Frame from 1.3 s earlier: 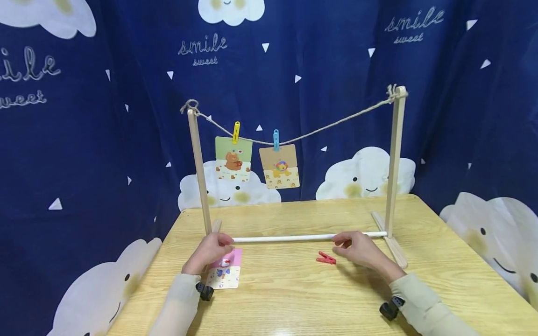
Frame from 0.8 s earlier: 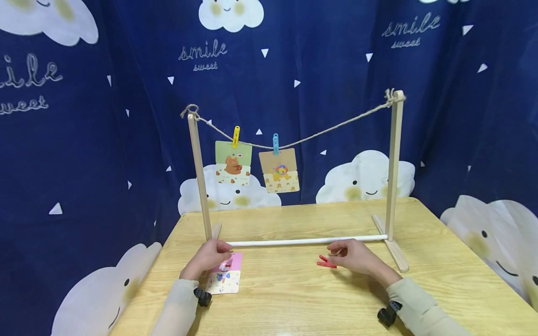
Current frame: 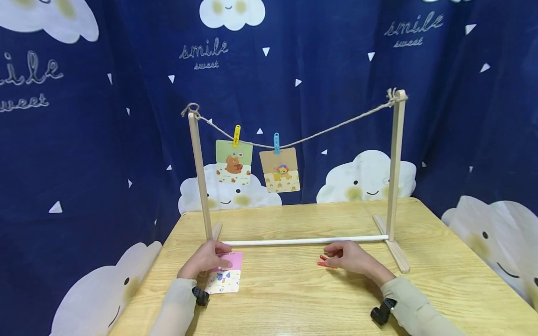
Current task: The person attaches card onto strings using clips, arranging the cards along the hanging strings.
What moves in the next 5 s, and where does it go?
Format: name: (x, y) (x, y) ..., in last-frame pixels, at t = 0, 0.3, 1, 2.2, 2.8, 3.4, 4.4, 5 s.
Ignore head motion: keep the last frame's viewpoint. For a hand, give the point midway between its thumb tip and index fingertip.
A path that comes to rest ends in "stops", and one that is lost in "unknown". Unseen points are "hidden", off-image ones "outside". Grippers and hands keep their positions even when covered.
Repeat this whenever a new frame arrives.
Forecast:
pink cartoon card: (225, 273) (225, 273) (229, 275) (230, 272) (235, 266) (242, 259) (271, 232) (296, 210)
red clothespin: (324, 261) (324, 261) (324, 260) (325, 252) (329, 242) (331, 231) (343, 198) (345, 167)
left hand: (234, 257) (235, 259) (235, 259) (234, 256) (238, 247) (243, 240) (268, 217) (293, 195)
right hand: (326, 257) (325, 257) (323, 259) (325, 250) (329, 241) (331, 231) (344, 193) (347, 163)

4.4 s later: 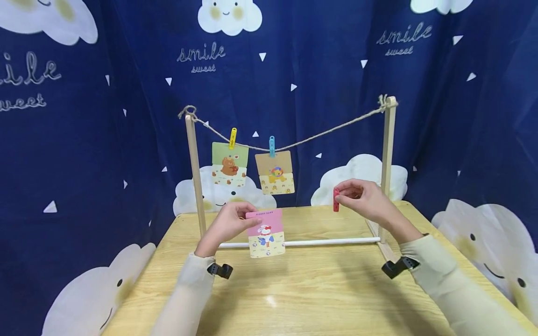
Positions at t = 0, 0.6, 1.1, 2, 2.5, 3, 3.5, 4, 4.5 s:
pink cartoon card: (266, 233) (290, 211) (305, 192) (322, 179) (325, 176) (323, 173) stops
red clothespin: (336, 200) (338, 170) (334, 143) (327, 120) (324, 128) (321, 136) (320, 140) stops
left hand: (263, 218) (287, 197) (300, 179) (316, 165) (319, 161) stops
right hand: (338, 195) (340, 165) (338, 138) (330, 113) (327, 121) (323, 130) (322, 133) stops

